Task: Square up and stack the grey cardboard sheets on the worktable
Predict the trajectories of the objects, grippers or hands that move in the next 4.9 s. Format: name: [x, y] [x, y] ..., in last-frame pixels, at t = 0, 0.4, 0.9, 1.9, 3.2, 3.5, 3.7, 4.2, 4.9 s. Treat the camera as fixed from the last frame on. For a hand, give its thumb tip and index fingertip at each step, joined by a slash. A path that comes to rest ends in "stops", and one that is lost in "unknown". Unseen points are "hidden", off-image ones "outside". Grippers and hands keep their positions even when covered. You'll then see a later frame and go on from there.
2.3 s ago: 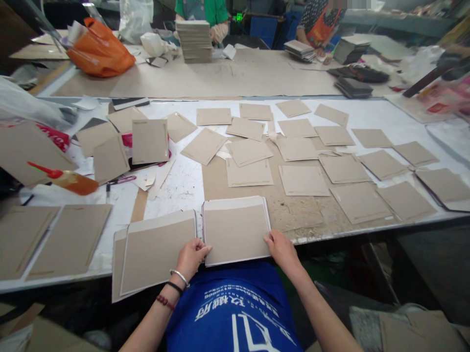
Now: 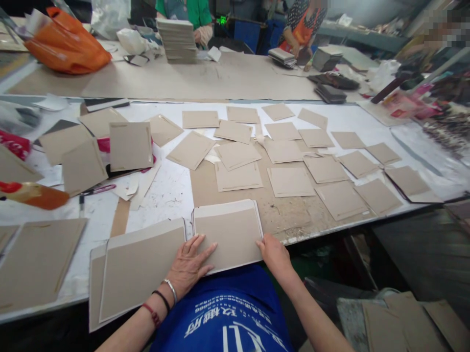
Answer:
grey cardboard sheet on white backing: [228, 237] [226, 237] [226, 240] [226, 237] [155, 270] [147, 258] [148, 248] [140, 245] [140, 245]
stack of grey and white cardboard: [138, 272] [138, 272] [138, 272] [138, 272] [144, 271] [137, 257] [137, 243] stops
left hand: [207, 263]/[215, 246] [207, 263]/[215, 245] [210, 263]/[215, 247] [219, 250]/[211, 231] [108, 289]/[91, 298] [100, 267]/[78, 278] [111, 247]/[92, 248] [192, 228]/[191, 224] [229, 188]/[230, 187]
right hand: [261, 244]/[264, 245] [239, 228]/[243, 210] [232, 231]/[235, 212] [254, 225]/[255, 214] [172, 298]/[175, 301] [161, 289]/[165, 284] [169, 270]/[172, 268] [256, 183]/[255, 183] [217, 156]/[226, 145]

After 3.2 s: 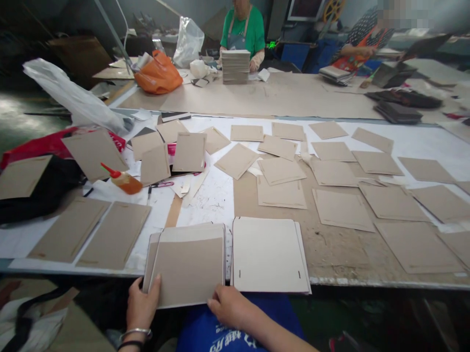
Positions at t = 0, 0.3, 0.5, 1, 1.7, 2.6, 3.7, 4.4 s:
grey cardboard sheet on white backing: [188, 267] [183, 253] [187, 244] [182, 239] stops
grey cardboard sheet: [281, 170] [281, 170] [281, 170] [281, 170] [283, 170] [323, 174] [266, 254] [267, 257]
stack of grey and white cardboard: [184, 266] [180, 250] [182, 238] stops
left hand: [160, 274]/[145, 277] [158, 252]/[139, 255] [169, 238]/[154, 234] [235, 237]/[232, 232] [270, 204]/[270, 202] [271, 200]/[267, 196] [242, 260]/[235, 273] [238, 263]/[236, 273]
right hand: [211, 303]/[213, 307] [203, 290]/[205, 286] [213, 274]/[214, 273] [302, 204]/[300, 204] [261, 169]/[270, 159] [369, 158]/[362, 169] [308, 267]/[304, 256] [305, 276]/[302, 259]

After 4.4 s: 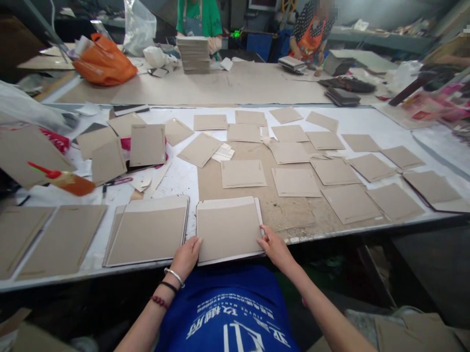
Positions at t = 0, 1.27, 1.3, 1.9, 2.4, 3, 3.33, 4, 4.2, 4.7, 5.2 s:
left hand: [200, 241]/[198, 250] [200, 243]/[197, 251] [200, 243]/[197, 251] [201, 243]/[197, 251] [201, 243]/[197, 251] [198, 245]/[202, 236] [203, 248]/[226, 242] [204, 247]/[228, 243] [212, 250]/[228, 243] [199, 244]/[209, 228] [201, 240]/[195, 234]
right hand: [261, 240]/[260, 228] [260, 242]/[259, 230] [260, 242]/[258, 230] [260, 242]/[258, 230] [260, 241]/[259, 230] [260, 241]/[258, 230] [260, 242]/[258, 230] [250, 226]/[253, 216] [227, 231]/[229, 212] [250, 227]/[252, 216] [263, 235]/[259, 228]

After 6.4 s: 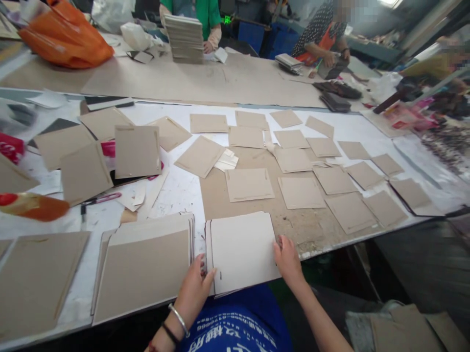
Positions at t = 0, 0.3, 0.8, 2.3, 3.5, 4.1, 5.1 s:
grey cardboard sheet: [250, 184] [250, 184] [249, 185] [276, 184] [303, 207] [255, 224] [248, 222]
stack of white boards: [242, 251] [242, 248] hidden [246, 242] [245, 220] stops
left hand: [213, 267]/[206, 256] [218, 256]/[212, 252] unknown
right hand: [276, 243]/[276, 238] [271, 235]/[271, 235] [266, 194]/[273, 191] [277, 196]/[279, 203] [341, 217]/[333, 224] [289, 221]/[289, 230] [273, 225]/[275, 222]

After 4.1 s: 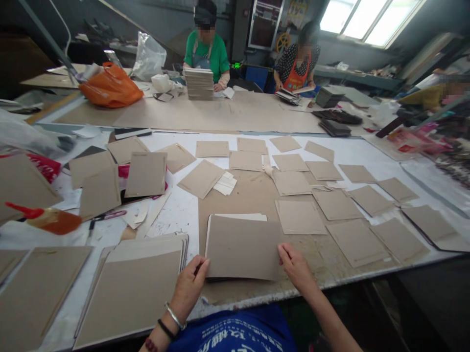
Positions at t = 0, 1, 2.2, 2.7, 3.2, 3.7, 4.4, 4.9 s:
right hand: [279, 248]/[280, 257] [267, 251]/[269, 248] stops

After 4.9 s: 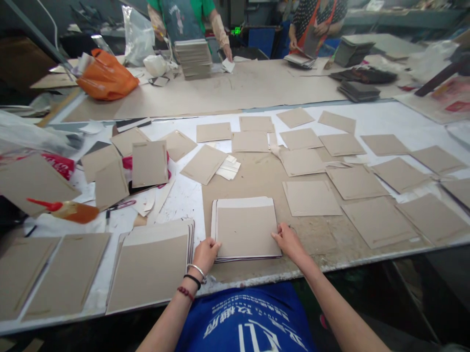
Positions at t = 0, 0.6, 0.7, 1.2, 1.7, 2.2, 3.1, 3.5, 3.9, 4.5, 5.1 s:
grey cardboard sheet: [248, 231] [247, 231] [246, 231] [246, 231] [246, 231] [244, 231] [238, 230] stops
left hand: [218, 243]/[215, 252] [218, 244]/[216, 252] [218, 244]/[215, 252] [216, 244]/[214, 246] [218, 245]/[216, 244] [217, 242]/[212, 242] [209, 257]/[210, 253] [208, 258]/[206, 256] [208, 257]/[203, 257] [210, 256]/[207, 258] [210, 247]/[207, 252]

